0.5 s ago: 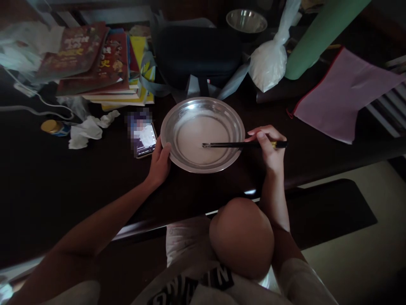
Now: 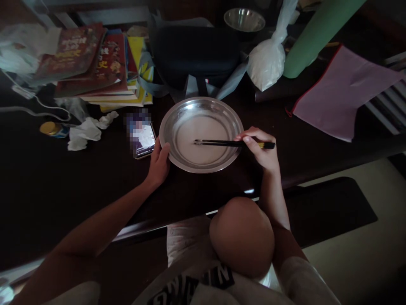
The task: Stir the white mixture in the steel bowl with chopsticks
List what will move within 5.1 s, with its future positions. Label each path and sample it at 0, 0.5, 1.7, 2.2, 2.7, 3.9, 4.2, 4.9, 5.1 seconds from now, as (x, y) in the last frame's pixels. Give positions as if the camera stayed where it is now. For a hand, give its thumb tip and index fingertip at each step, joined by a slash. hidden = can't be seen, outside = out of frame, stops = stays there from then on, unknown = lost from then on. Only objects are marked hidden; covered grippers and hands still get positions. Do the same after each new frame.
pair of black chopsticks: (235, 144) (244, 145) (241, 141) (236, 147) (243, 142) (235, 146) (237, 146) (236, 142) (246, 144)
right hand: (245, 139)/(240, 139) (254, 132)/(246, 134) (250, 135)/(244, 136) (248, 136)/(242, 139) (251, 133)/(244, 136) (247, 137)/(240, 140) (248, 137)/(242, 139) (247, 137)/(242, 136) (255, 132)/(247, 133)

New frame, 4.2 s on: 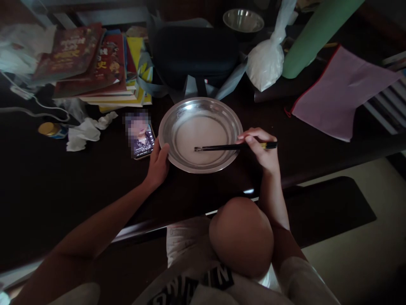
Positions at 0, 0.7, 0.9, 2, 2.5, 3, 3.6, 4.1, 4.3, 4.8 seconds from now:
pair of black chopsticks: (236, 147) (235, 143) (244, 144) (233, 144) (244, 142) (235, 141) (238, 145) (243, 139) (236, 145) (244, 143)
right hand: (246, 137)/(240, 139) (246, 137)/(241, 136) (253, 132)/(245, 133) (245, 136)/(240, 137) (256, 130)/(248, 132) (247, 136)/(241, 137) (251, 135)/(244, 135) (254, 132)/(247, 133) (249, 136)/(243, 137) (255, 132)/(247, 134)

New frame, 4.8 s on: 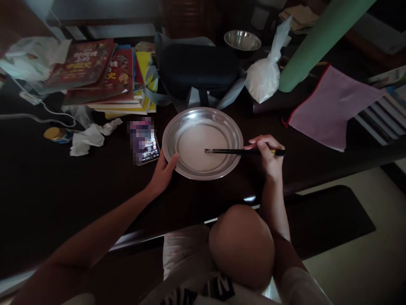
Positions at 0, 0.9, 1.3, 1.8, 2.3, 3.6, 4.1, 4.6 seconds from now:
left hand: (176, 155)/(174, 140) (177, 156)/(171, 137) (175, 156)/(175, 142) (176, 156)/(160, 133) (176, 156)/(165, 133) (179, 157)/(176, 148) stops

